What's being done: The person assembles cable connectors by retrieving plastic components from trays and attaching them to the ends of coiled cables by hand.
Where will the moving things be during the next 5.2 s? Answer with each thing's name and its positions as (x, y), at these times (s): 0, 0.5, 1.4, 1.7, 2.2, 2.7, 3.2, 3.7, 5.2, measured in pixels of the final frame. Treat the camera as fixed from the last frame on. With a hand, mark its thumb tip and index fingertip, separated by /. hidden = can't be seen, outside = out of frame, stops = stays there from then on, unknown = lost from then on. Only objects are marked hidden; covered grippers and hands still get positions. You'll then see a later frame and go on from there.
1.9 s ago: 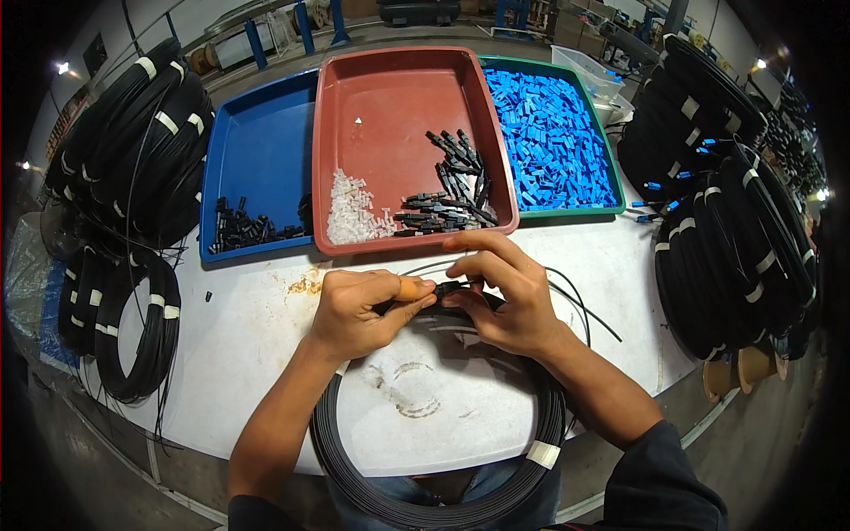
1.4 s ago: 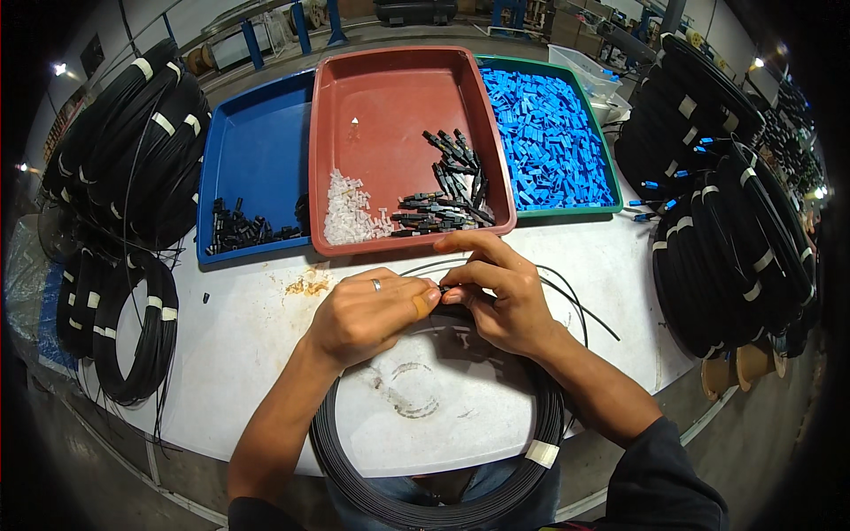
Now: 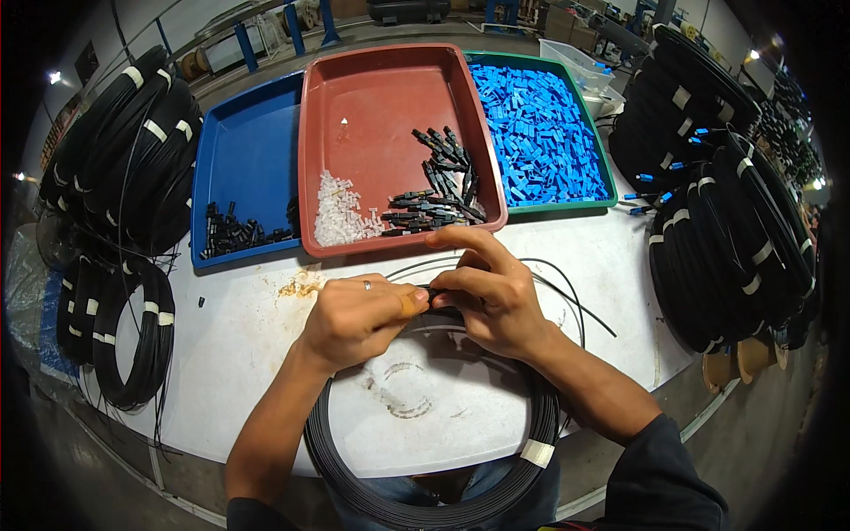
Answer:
coiled black cable with tape bands: (432, 409) (432, 409) (431, 408) (429, 407) (433, 406) (431, 408) (427, 400) (423, 383) (434, 407)
black connector body: (429, 292) (430, 292) (427, 287) (420, 278) (418, 279) (411, 288) (416, 296) (424, 302) (437, 258)
small clear plastic cap: hidden hidden hidden hidden hidden hidden hidden (379, 222) (389, 243)
left hand: (423, 305)/(420, 296) (417, 308)/(417, 300) (419, 307)/(417, 281) (406, 296)/(393, 253) (402, 291)/(384, 250) (382, 275)/(363, 221) (364, 234)/(370, 217) (363, 227)/(369, 220) (394, 253)/(386, 242)
right hand: (440, 296)/(440, 283) (439, 298)/(441, 283) (443, 291)/(432, 275) (457, 282)/(438, 269) (450, 297)/(417, 274) (448, 298)/(421, 279) (454, 304)/(429, 289) (457, 309)/(435, 293) (451, 268)/(446, 255)

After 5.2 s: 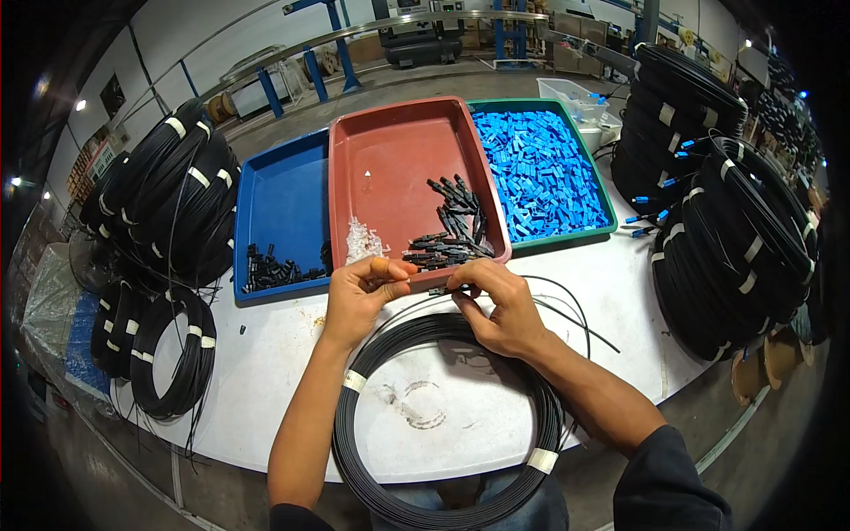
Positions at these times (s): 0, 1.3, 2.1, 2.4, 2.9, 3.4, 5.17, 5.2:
coiled black cable with tape bands: (448, 421) (445, 420) (447, 422) (447, 423) (445, 425) (452, 421) (465, 388) (464, 388)
black connector body: (449, 291) (441, 310) (447, 309) (445, 317) (446, 315) (438, 294) hidden hidden
small clear plastic cap: (408, 280) (427, 314) (433, 317) (434, 324) (435, 323) hidden hidden hidden
left hand: (412, 288)/(405, 279) (422, 319)/(419, 315) (439, 338)/(431, 293) (436, 337)/(433, 302) (440, 332)/(436, 304) (416, 314)/(408, 272) (539, 203)/(553, 199) (540, 197)/(554, 192)
right hand: (462, 299)/(456, 288) (466, 314)/(456, 308) (457, 309)/(463, 295) (458, 313)/(458, 302) (459, 311)/(458, 300) (441, 300)/(440, 291) (434, 330)/(430, 321) (434, 330)/(430, 321)

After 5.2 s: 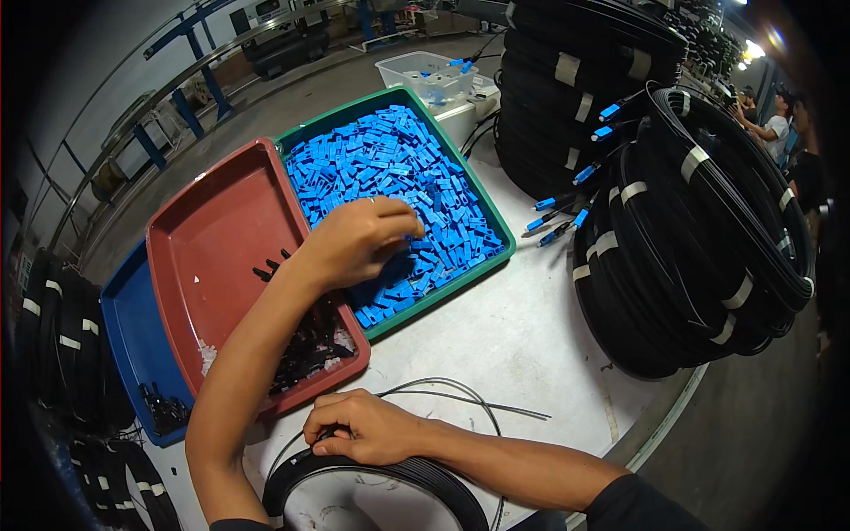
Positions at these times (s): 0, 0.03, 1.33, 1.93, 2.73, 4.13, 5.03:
coiled black cable with tape bands: (375, 502) (373, 502) (373, 527) outside stops
blue connector housing: (413, 238) (409, 232) (280, 434) (303, 449) (296, 454) (275, 440) (282, 442)
left hand: (400, 246)/(417, 236) (397, 240)/(414, 229) (297, 435)/(286, 423) (305, 451)/(298, 448) (309, 453)/(295, 445) (273, 444)/(264, 433) (289, 453)/(275, 433)
right hand: (319, 453)/(313, 442) (319, 452)/(313, 442) (338, 429)/(325, 427) (339, 446)/(320, 444) (339, 451)/(314, 444) (333, 438)/(323, 431) (329, 440)/(316, 437)

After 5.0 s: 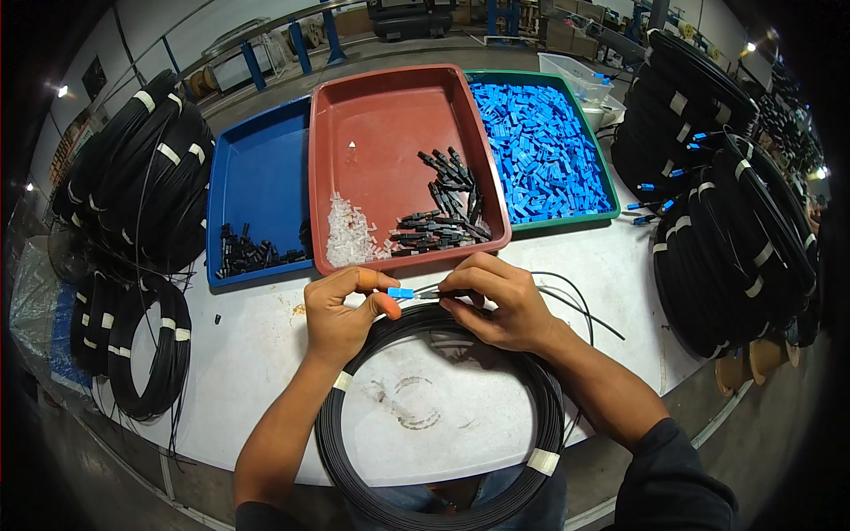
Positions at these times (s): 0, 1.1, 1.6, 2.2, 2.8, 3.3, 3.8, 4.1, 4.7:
blue connector housing: (400, 293) (413, 312) (414, 321) (416, 323) (413, 318) (413, 316) hidden hidden hidden
left hand: (407, 302)/(391, 286) (417, 316)/(412, 305) (421, 326)/(411, 321) (423, 329)/(412, 321) (421, 323)/(408, 319) (420, 321)/(412, 311) (423, 319)/(420, 313) stops
right hand: (447, 304)/(444, 291) (452, 299)/(459, 290) (452, 306)/(464, 298) (452, 309)/(465, 303) (458, 305)/(465, 297) (460, 307)/(465, 298) (454, 308)/(455, 300) (455, 319)/(454, 310) (454, 315)/(454, 306)

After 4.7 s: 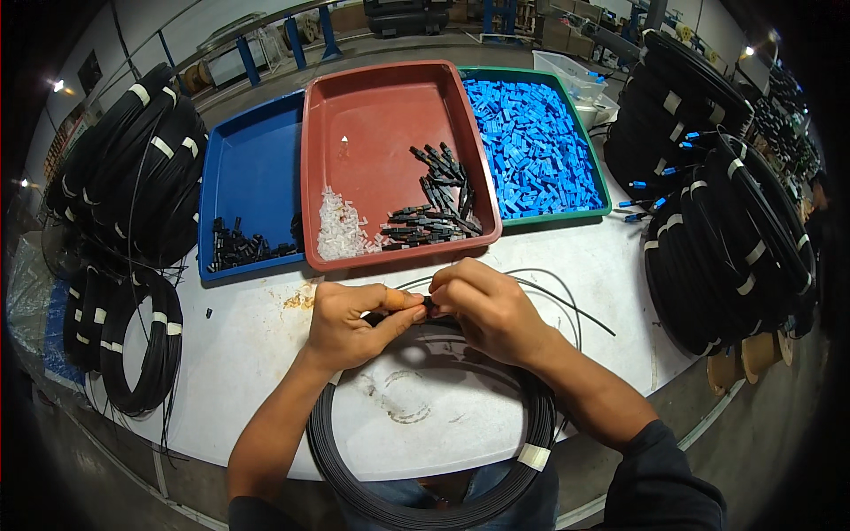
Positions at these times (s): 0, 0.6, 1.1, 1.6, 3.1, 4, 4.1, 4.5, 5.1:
black connector body: (429, 304) (424, 294) (424, 296) (422, 302) (428, 307) (434, 320) (433, 315) (428, 313) (427, 308)
left hand: (417, 313)/(416, 304) (412, 309)/(412, 299) (412, 308)/(414, 293) (411, 309)/(413, 301) (414, 318)/(415, 308) (418, 331)/(419, 329) (419, 326)/(419, 324) (415, 328)/(419, 316) (417, 321)/(415, 311)

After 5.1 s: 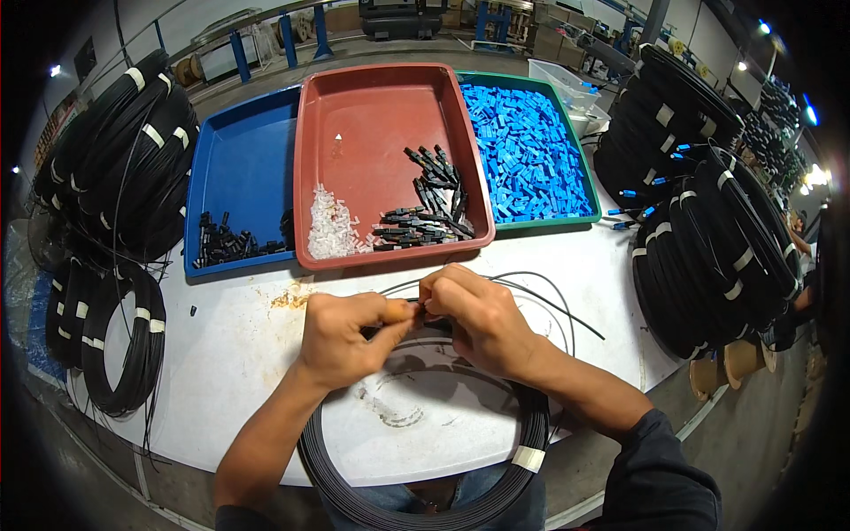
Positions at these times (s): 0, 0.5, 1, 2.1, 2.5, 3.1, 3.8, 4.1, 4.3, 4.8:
coiled black cable with tape bands: (424, 419) (423, 421) (423, 421) (425, 419) (425, 420) (427, 418) (421, 414) (423, 406) (427, 404) outside
black connector body: (421, 309) (422, 306) (420, 307) (421, 317) (422, 319) (421, 310) (431, 292) (439, 290) (439, 303) hidden
blue connector housing: hidden hidden hidden hidden hidden (394, 318) (410, 298) (420, 295) (421, 307) hidden
left hand: (410, 322)/(409, 312) (412, 318)/(411, 307) (405, 323)/(406, 316) (409, 328)/(409, 321) (405, 333)/(412, 323) (410, 322)/(384, 242) (388, 339)/(344, 245) (302, 473)/(275, 457) (367, 518)/(317, 480) outside
right hand: (441, 318)/(437, 307) (439, 317)/(438, 308) (439, 317)/(438, 306) (448, 321)/(447, 316) (445, 321)/(436, 308) (442, 298)/(453, 265) (428, 303)/(426, 286) (428, 308)/(424, 278) (424, 333)/(410, 283) (391, 329)/(394, 122)

